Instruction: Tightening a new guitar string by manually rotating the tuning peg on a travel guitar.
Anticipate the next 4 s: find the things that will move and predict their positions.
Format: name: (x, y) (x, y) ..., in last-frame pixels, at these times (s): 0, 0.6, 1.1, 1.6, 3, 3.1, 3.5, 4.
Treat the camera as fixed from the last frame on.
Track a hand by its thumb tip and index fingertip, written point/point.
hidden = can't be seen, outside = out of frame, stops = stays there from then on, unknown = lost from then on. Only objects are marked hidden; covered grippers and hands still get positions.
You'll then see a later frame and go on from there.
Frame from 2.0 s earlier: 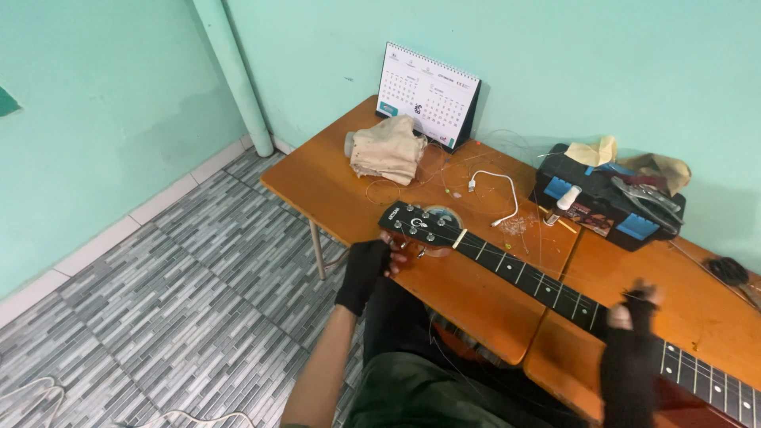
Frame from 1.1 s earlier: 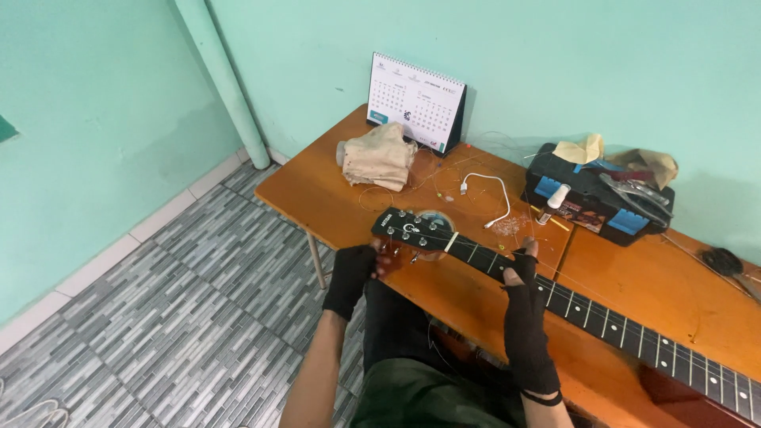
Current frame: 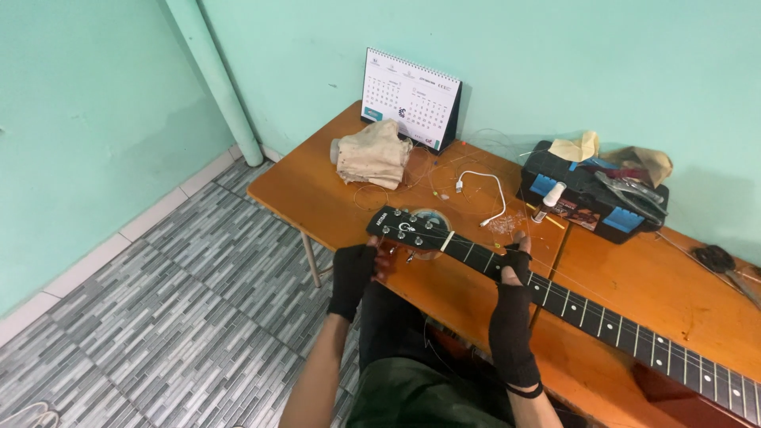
left hand: (375, 239)/(382, 255) (376, 238)/(385, 254) (381, 240)/(387, 261) (378, 248)/(381, 248) (383, 243)/(381, 256) (382, 244)/(381, 256) (378, 247)/(376, 240) (380, 238)/(383, 253)
right hand: (509, 270)/(526, 243) (508, 268)/(523, 242) (508, 271)/(524, 242) (498, 272)/(525, 241) (644, 292)/(703, 297) (609, 276)/(655, 275) (531, 238)/(544, 221) (525, 250)/(540, 233)

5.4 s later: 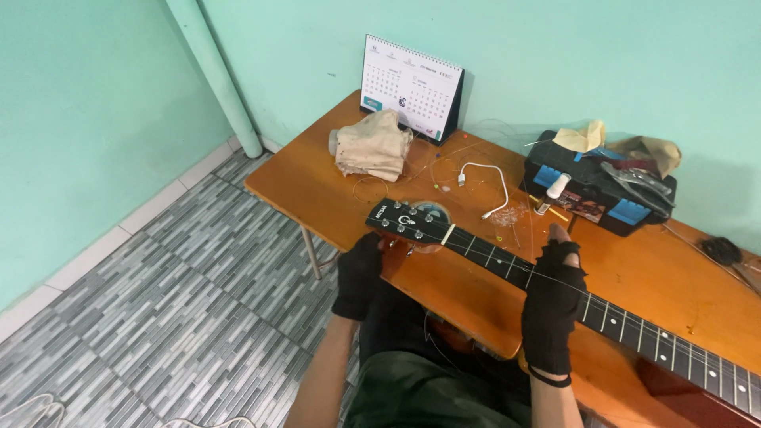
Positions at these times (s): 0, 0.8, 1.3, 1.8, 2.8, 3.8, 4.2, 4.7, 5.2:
right hand: (577, 258)/(573, 231) (573, 257)/(567, 229) (564, 245)/(559, 221) (567, 249)/(569, 226) (566, 254)/(564, 225) (568, 248)/(564, 221) stops

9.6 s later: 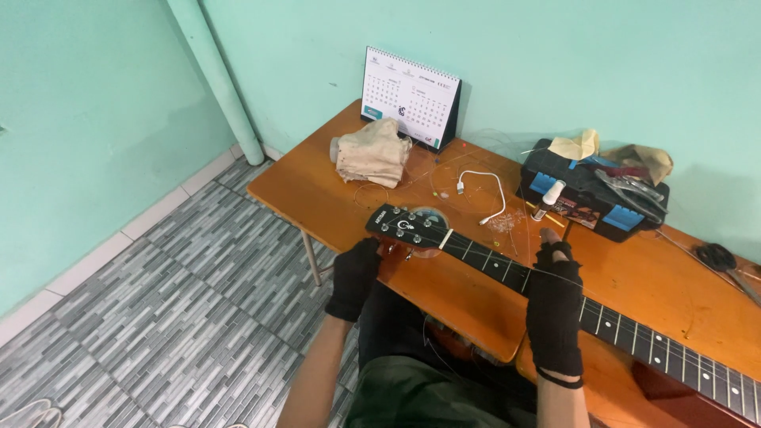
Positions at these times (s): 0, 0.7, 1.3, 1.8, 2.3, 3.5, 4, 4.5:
thin guitar string: (553, 276) (554, 275) (553, 278) (538, 288) (535, 279) (531, 267) (538, 265) (536, 264)
left hand: (383, 247)/(380, 246) (381, 240)/(374, 233) (380, 240)/(380, 256) (381, 238)/(380, 252) (386, 242)/(377, 241) (377, 235)/(365, 234) (392, 219)/(391, 208) (393, 222)/(391, 213)
right hand: (562, 240)/(558, 232) (558, 254)/(550, 233) (558, 257)/(550, 237) (486, 286)/(529, 228) (424, 233)/(449, 203) (462, 243)/(458, 210) (474, 223)/(457, 216) (468, 226)/(453, 216)

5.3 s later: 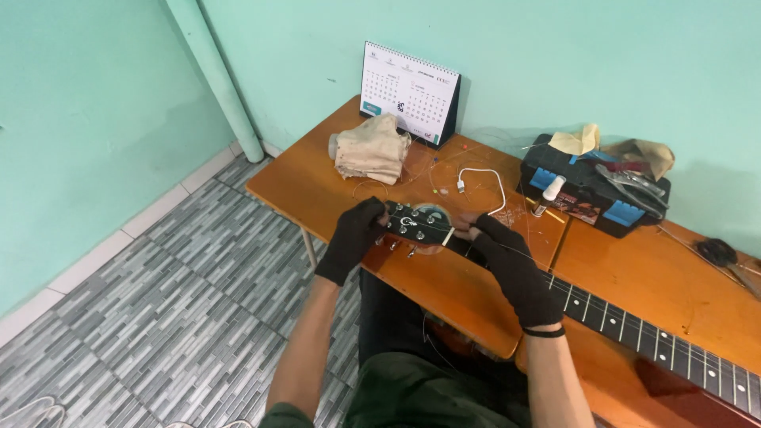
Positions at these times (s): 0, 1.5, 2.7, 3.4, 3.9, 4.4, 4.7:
thin guitar string: (542, 264) (551, 257) stops
left hand: (393, 222)/(389, 211) (383, 237)/(387, 246) (389, 237)/(386, 244) (387, 237)/(388, 256) (393, 245)/(386, 242) (389, 236)/(393, 251) (394, 239)/(392, 242)
right hand: (471, 226)/(466, 212) (480, 222)/(487, 205) (487, 208)/(495, 198) (488, 198)/(493, 197) (506, 195)/(500, 193) (506, 193)/(492, 194) (495, 195)/(478, 191)

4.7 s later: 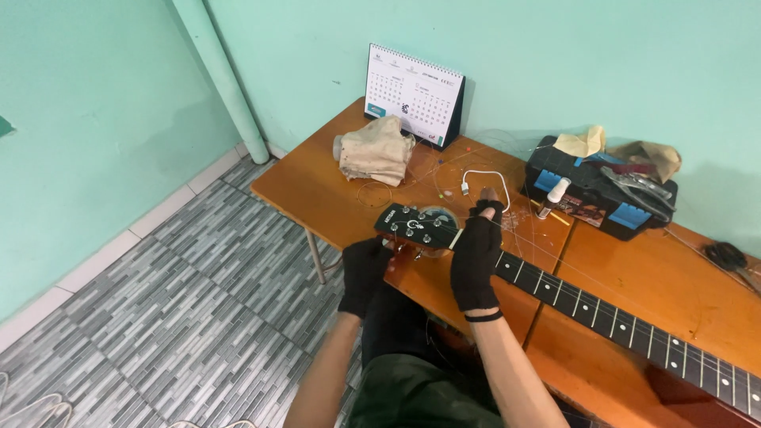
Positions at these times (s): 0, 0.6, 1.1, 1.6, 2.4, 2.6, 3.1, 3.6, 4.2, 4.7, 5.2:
left hand: (394, 240)/(392, 243) (391, 240)/(389, 245) (385, 238)/(389, 258) (393, 249)/(389, 244) (386, 244)/(391, 253) (393, 241)/(387, 243) (386, 241)/(392, 249) (389, 240)/(393, 252) (391, 239)/(393, 250) (390, 237)/(390, 256) (392, 240)/(387, 249)
right hand: (494, 197)/(478, 192) (492, 201)/(494, 190) (490, 207)/(493, 192) (492, 204)/(497, 190) (489, 201)/(493, 192) (490, 203)/(493, 191) (492, 203)/(491, 191) stops

